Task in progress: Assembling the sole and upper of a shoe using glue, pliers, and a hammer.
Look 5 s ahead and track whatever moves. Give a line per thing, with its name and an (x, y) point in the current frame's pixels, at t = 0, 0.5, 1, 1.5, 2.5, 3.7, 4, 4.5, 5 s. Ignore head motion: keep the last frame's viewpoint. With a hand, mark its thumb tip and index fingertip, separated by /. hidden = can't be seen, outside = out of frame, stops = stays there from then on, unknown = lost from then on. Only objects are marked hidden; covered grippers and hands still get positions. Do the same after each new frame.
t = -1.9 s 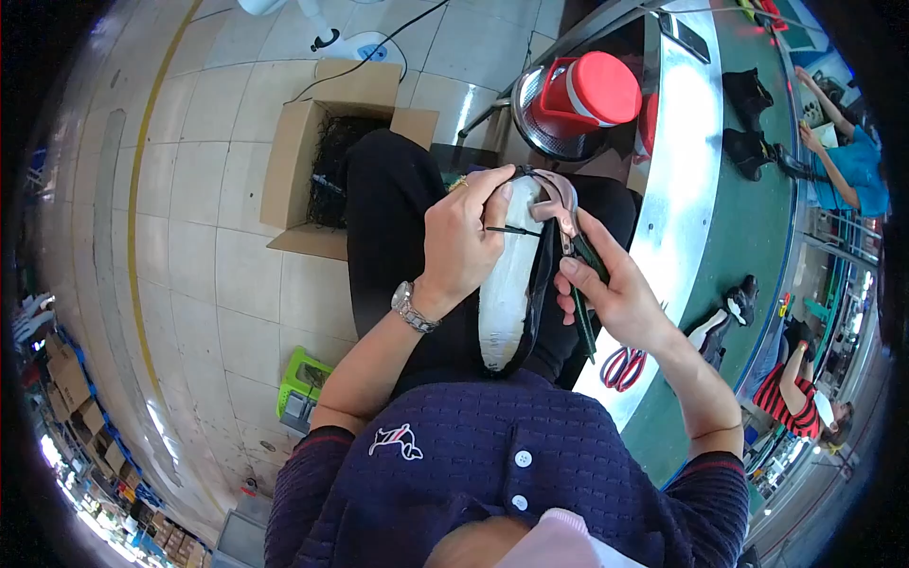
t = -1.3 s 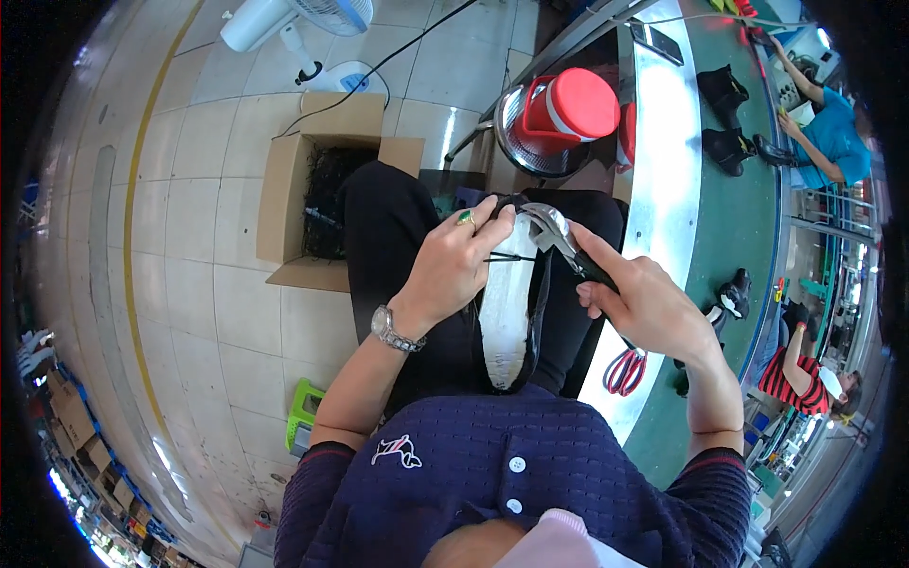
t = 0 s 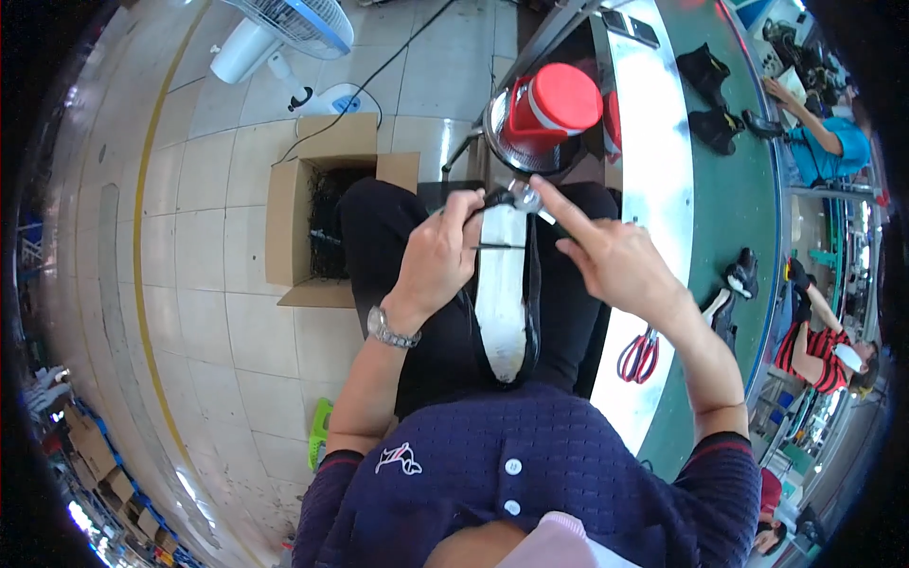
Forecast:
black ankle boot with white insole: (503, 288) (502, 287) (491, 291) (501, 291) (508, 288) (520, 294) (561, 245) (553, 190) (568, 215)
green-handled lasting pliers: (551, 217) (610, 203) (649, 254) (649, 254) (649, 254) (638, 237) (633, 234) (642, 236) (605, 232)
red-handled scissors: (641, 351) (641, 351) (641, 351) (652, 341) (563, 343) (663, 317) stops
left hand: (481, 214)/(478, 199) (476, 218)/(485, 185) (452, 227)/(491, 201) (476, 250)/(492, 213) (486, 249)/(483, 251) (540, 292)/(567, 256) (597, 253)/(596, 220) (578, 143)/(556, 140) (558, 244)/(576, 174)
right hand: (568, 245)/(548, 173) (593, 234)/(605, 179) (644, 308)/(659, 305) (643, 349)/(640, 343) (552, 351)/(548, 380) (634, 254)/(657, 241) (630, 243)/(654, 228) (655, 255)/(652, 217) (609, 255)/(613, 206)

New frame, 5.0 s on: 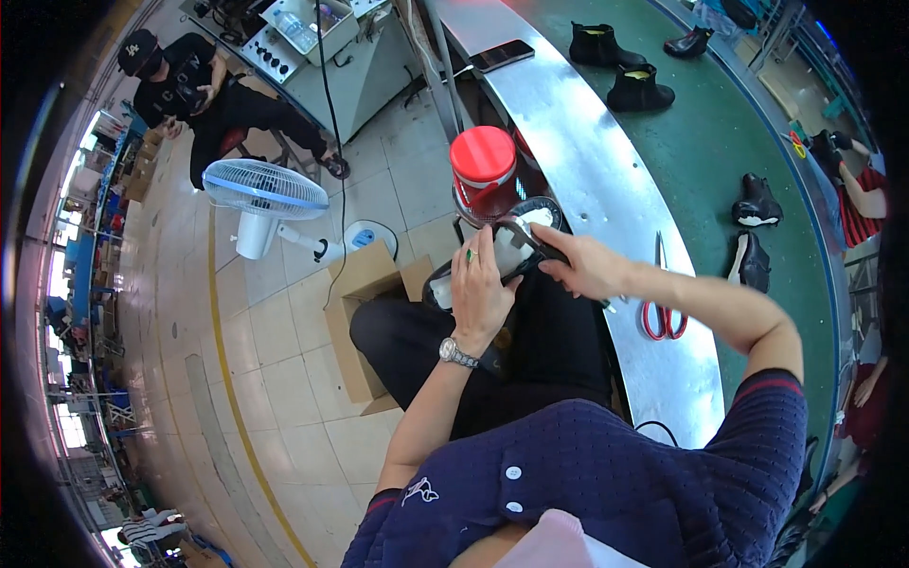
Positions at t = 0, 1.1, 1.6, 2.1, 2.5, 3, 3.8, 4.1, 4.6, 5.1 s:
black ankle boot with white insole: (500, 256) (506, 260) (503, 259) (506, 255) (496, 258) (493, 257) (486, 255) (483, 261) (460, 327) (457, 329)
green-handled lasting pliers: (543, 250) (550, 215) (539, 225) (531, 239) (512, 243) (504, 238) (477, 262) (487, 249) (506, 292) (476, 328)
left hand: (512, 281)/(481, 223) (515, 277)/(499, 238) (510, 274)/(498, 243) (497, 280)/(479, 239) (485, 280)/(476, 249) (487, 281)/(479, 257) (471, 301)/(434, 258) (471, 299)/(431, 256) (470, 351)/(430, 319) (441, 351)/(439, 343)
right hand: (543, 268)/(527, 226) (544, 238)/(537, 193) (541, 252)/(526, 203) (537, 260)/(517, 215) (527, 267)/(501, 217) (514, 270)/(486, 218) (488, 286)/(461, 233) (499, 271)/(474, 226) (505, 325)/(469, 275) (495, 335)/(455, 317)

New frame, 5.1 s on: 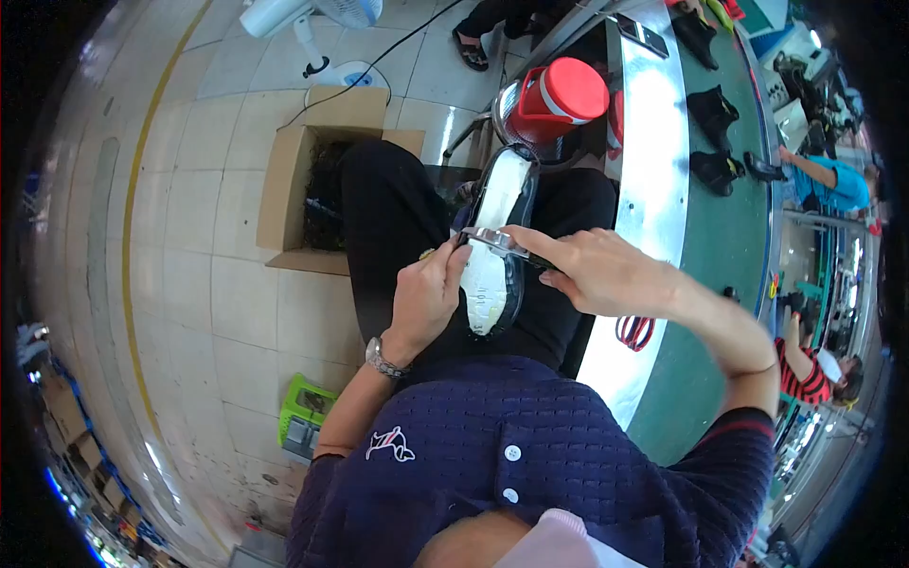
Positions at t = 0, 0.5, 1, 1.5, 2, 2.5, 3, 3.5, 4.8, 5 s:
green-handled lasting pliers: (518, 250) (522, 264) (509, 210) (521, 184) (522, 202) (525, 246) (534, 272) (500, 257) (491, 341) (497, 303)
left hand: (469, 253)/(461, 241) (458, 237)/(470, 216) (496, 223)/(489, 198) (500, 226)/(491, 196) (506, 234)/(496, 196) (492, 255)/(481, 209) (473, 251)/(481, 218) (494, 279)/(466, 217) (503, 323)/(474, 217) (509, 329)/(473, 219)
right hand: (553, 274)/(517, 228) (537, 291)/(506, 244) (551, 237)/(500, 187) (544, 211)/(506, 163) (535, 232)/(504, 178) (553, 269)/(511, 226) (575, 261)/(501, 273) (536, 273)/(481, 236) (545, 319)/(470, 312) (547, 305)/(473, 284)

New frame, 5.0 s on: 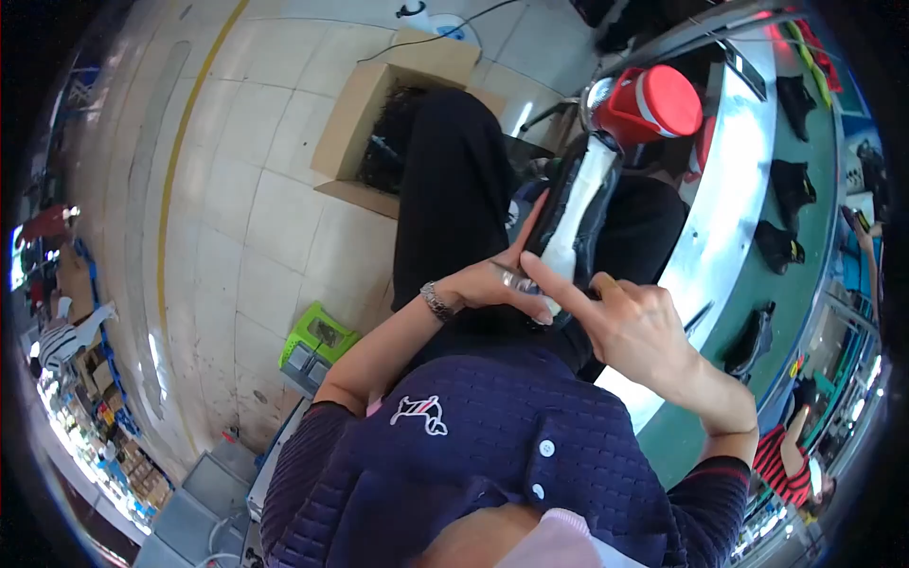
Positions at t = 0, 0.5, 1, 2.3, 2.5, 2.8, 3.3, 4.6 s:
black ankle boot with white insole: (572, 227) (564, 232) (569, 243) (541, 256) (547, 263) (543, 295) (545, 275) (702, 277)
green-handled lasting pliers: (547, 291) (677, 271) (621, 324) (577, 324) (590, 343) (589, 357) (584, 334) hidden
left hand: (547, 319)/(544, 197) (589, 219)/(564, 177) (540, 314)/(555, 189) (571, 241)/(557, 227) (575, 249)/(562, 237) (576, 281)/(559, 259) (575, 255)/(557, 243) (604, 196)/(621, 197)
right hand: (593, 308)/(530, 263) (663, 281)/(655, 252) (604, 314)/(589, 321) (555, 327)/(565, 330) (564, 323)/(569, 362) (558, 335)/(577, 379) (550, 324)/(573, 360) (684, 326)/(709, 307)

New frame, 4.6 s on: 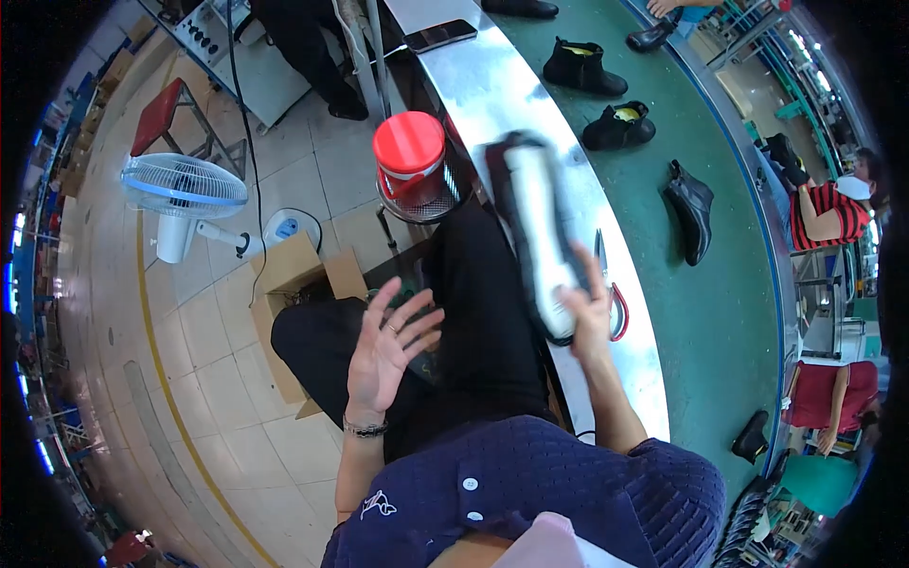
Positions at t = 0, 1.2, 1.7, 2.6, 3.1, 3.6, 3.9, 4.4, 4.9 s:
black ankle boot with white insole: (537, 239) (658, 236) stops
black ankle boot with white insole: (690, 210) (613, 209) (434, 341) (390, 349) (398, 347) (398, 347) (405, 343) (400, 340) (396, 345)
green-handled lasting pliers: hidden (571, 292) (571, 292) (480, 296) (388, 312) (394, 304) (385, 292) (335, 253) (344, 289)
left hand: (360, 315)/(397, 283) (452, 356)/(441, 311) (450, 399)/(405, 317) (377, 327)/(357, 299) (360, 300)/(344, 278) (352, 305)/(350, 283) (359, 312)/(358, 282) (358, 307)/(356, 282) (350, 302)/(338, 289)
right hand: (556, 294)/(572, 248) (662, 153)/(663, 172) (459, 268)/(453, 258) (483, 301)/(471, 271) (396, 318)/(393, 280) (415, 319)/(398, 271) (427, 308)/(389, 265) (383, 281)/(343, 207) (392, 296)/(351, 247)

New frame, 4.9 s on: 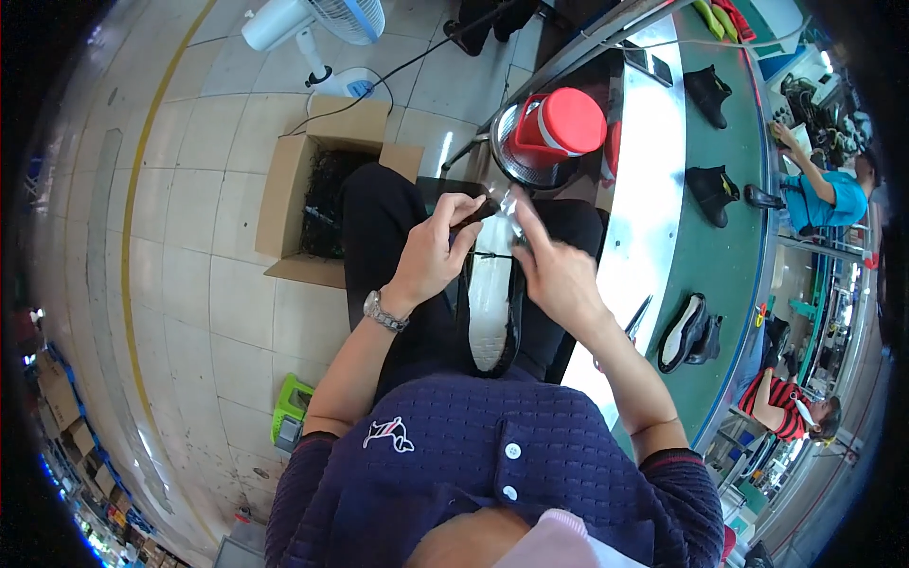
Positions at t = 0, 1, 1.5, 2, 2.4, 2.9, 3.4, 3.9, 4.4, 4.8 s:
black ankle boot with white insole: (491, 291) (482, 248) (486, 272) (486, 296) (477, 306) (496, 300) (493, 297) (493, 297) (553, 256) (550, 243)
green-handled lasting pliers: (517, 227) hidden hidden (626, 273) (626, 273) (626, 273) (626, 273) (623, 265) (652, 299) (624, 291)
red-handled scissors: (631, 327) hidden hidden (590, 357) (542, 367) (633, 353) (649, 359) (665, 370) stops
thin black tie: (491, 256) (491, 256) (491, 256) (491, 256) (491, 256) (494, 272) (346, 296) hidden hidden hidden
left hand: (473, 226)/(469, 206) (478, 252)/(458, 240) (476, 271)/(458, 259) (465, 284)/(459, 260) (460, 296)/(456, 269) (486, 277)/(488, 259) (394, 264)/(410, 261) (371, 224)/(353, 187) (569, 252)/(575, 219) (565, 234)/(552, 210)
right hand: (525, 251)/(530, 190) (581, 183)/(590, 170) (595, 213)/(591, 213) (598, 382)/(553, 369) (524, 372)/(500, 402) (586, 331)/(575, 346) (607, 342)/(617, 344) (611, 250)/(636, 251) (639, 285)/(637, 264) (590, 294)/(594, 247)

